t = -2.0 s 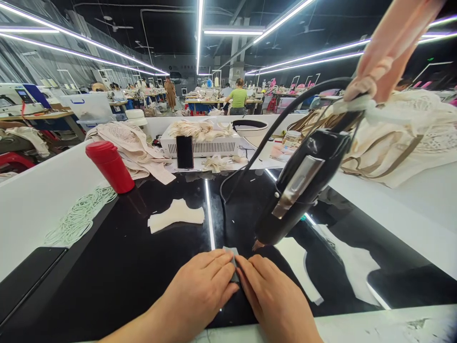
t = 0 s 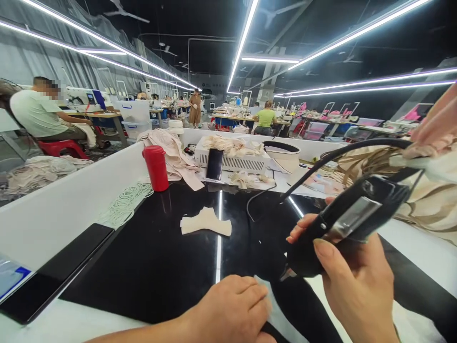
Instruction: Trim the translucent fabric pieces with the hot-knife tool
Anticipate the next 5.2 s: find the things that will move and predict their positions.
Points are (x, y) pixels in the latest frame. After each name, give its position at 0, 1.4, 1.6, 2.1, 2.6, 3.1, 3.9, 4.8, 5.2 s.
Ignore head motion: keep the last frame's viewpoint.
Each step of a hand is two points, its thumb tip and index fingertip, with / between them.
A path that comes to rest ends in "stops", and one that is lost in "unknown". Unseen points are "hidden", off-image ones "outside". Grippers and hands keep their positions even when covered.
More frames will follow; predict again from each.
black hot-knife tool: (348, 221) (351, 236) (346, 237) (341, 233) (334, 234) (324, 230) (443, 299) (434, 307) (431, 309)
translucent gray fabric piece: (275, 313) (275, 313) (276, 313) (274, 311) (275, 311) (274, 312) (273, 307) (259, 287) (257, 284)
left hand: outside/(266, 305) outside/(272, 305) outside/(272, 304) outside/(269, 303) outside/(270, 306) outside/(271, 305) (276, 336)/(274, 304) outside/(295, 334) outside/(296, 330)
right hand: (311, 233)/(319, 214) (301, 239)/(323, 218) (298, 239)/(322, 225) (299, 232)/(318, 219) (298, 234)/(315, 217) (292, 230)/(307, 214) (374, 291)/(388, 260) (375, 305)/(391, 298) (373, 306)/(388, 300)

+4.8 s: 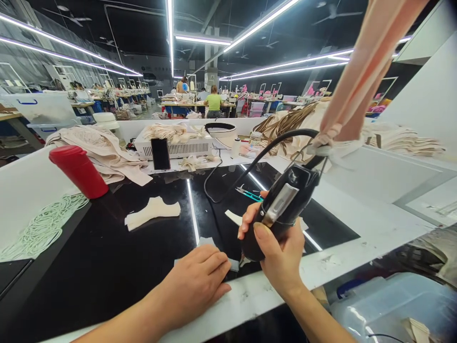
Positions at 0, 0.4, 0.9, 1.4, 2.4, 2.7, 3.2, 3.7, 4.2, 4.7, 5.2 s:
black hot-knife tool: (280, 210) (280, 212) (284, 209) (280, 203) (279, 209) (282, 215) (265, 208) (267, 204) (256, 198) (224, 199) (213, 203)
translucent gray fabric piece: (208, 248) (208, 246) (209, 246) (208, 246) (208, 246) (207, 248) (206, 245) (208, 250) (210, 257) (199, 266) (197, 269)
right hand: (251, 222)/(261, 214) (252, 223)/(261, 216) (257, 218)/(265, 204) (253, 215)/(261, 211) (255, 217)/(262, 209) (256, 225)/(266, 206) (234, 222)/(251, 212) (242, 216)/(255, 207) (229, 211)/(240, 189) (197, 219)/(210, 195) (186, 222)/(199, 197)

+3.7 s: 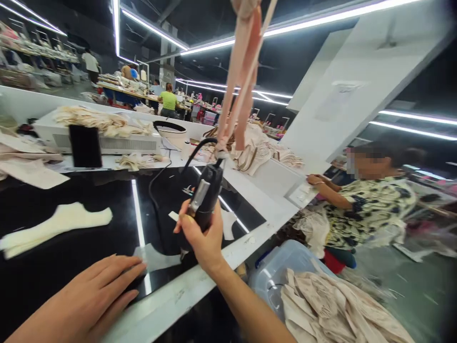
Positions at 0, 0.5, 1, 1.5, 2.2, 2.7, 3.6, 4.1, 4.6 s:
black hot-knife tool: (203, 202) (191, 197) (160, 199) (147, 204) (144, 205) (134, 205) (139, 206) (163, 197) (161, 197)
translucent gray fabric piece: (147, 258) (148, 264) (133, 278) (130, 283) (127, 285) (126, 285) (130, 282) (145, 271) (145, 274)
right hand: (180, 215)/(193, 206) (165, 211)/(179, 190) (126, 223)/(147, 196) (111, 229)/(132, 199) (106, 230)/(128, 199) (92, 232)/(117, 204) (96, 239)/(122, 203) (130, 218)/(152, 187) (128, 218)/(152, 190)

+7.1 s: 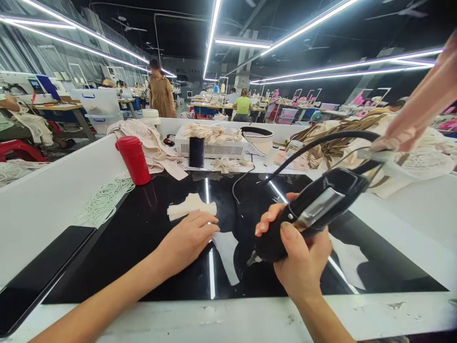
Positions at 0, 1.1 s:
black hot-knife tool: (311, 213) (289, 202)
left hand: (211, 235)/(220, 234) (234, 292)/(238, 246)
right hand: (279, 218)/(289, 200) (262, 206)/(272, 192)

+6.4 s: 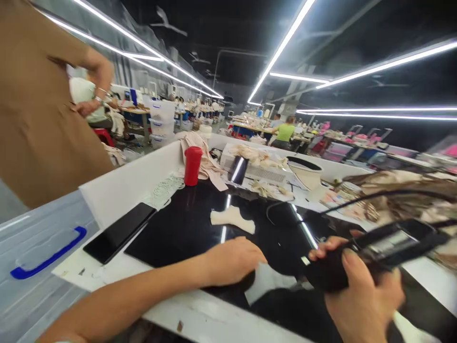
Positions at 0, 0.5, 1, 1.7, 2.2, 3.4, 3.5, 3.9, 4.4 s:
black hot-knife tool: (371, 255) (357, 242) (351, 243) (361, 255) (358, 254) (355, 258) (354, 258) (356, 266) (359, 266)
left hand: (260, 271)/(268, 273) (263, 296)/(278, 288) (260, 311)/(276, 287) (260, 313)/(277, 288) (258, 312)/(281, 298) (259, 316)/(279, 298) (259, 316)/(279, 298) (260, 318)/(279, 299) (259, 318)/(276, 302)
right hand: (339, 248)/(358, 237) (325, 237)/(338, 226) (318, 240)/(331, 228) (324, 249)/(338, 236) (322, 248)/(338, 234) (319, 254)/(332, 239) (317, 253)/(331, 239) (319, 262)/(330, 243) (318, 262)/(331, 244)

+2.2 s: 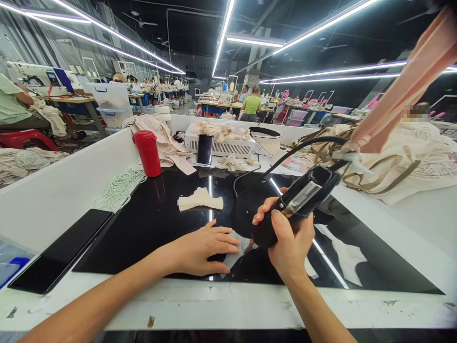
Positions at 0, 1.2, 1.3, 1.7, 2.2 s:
black hot-knife tool: (296, 205) (293, 209) (292, 210) (292, 217) (294, 216)
right hand: (269, 208)/(282, 191) (266, 214)/(276, 197) (264, 214)/(275, 198) (263, 222)/(274, 202) (263, 222)/(274, 202)

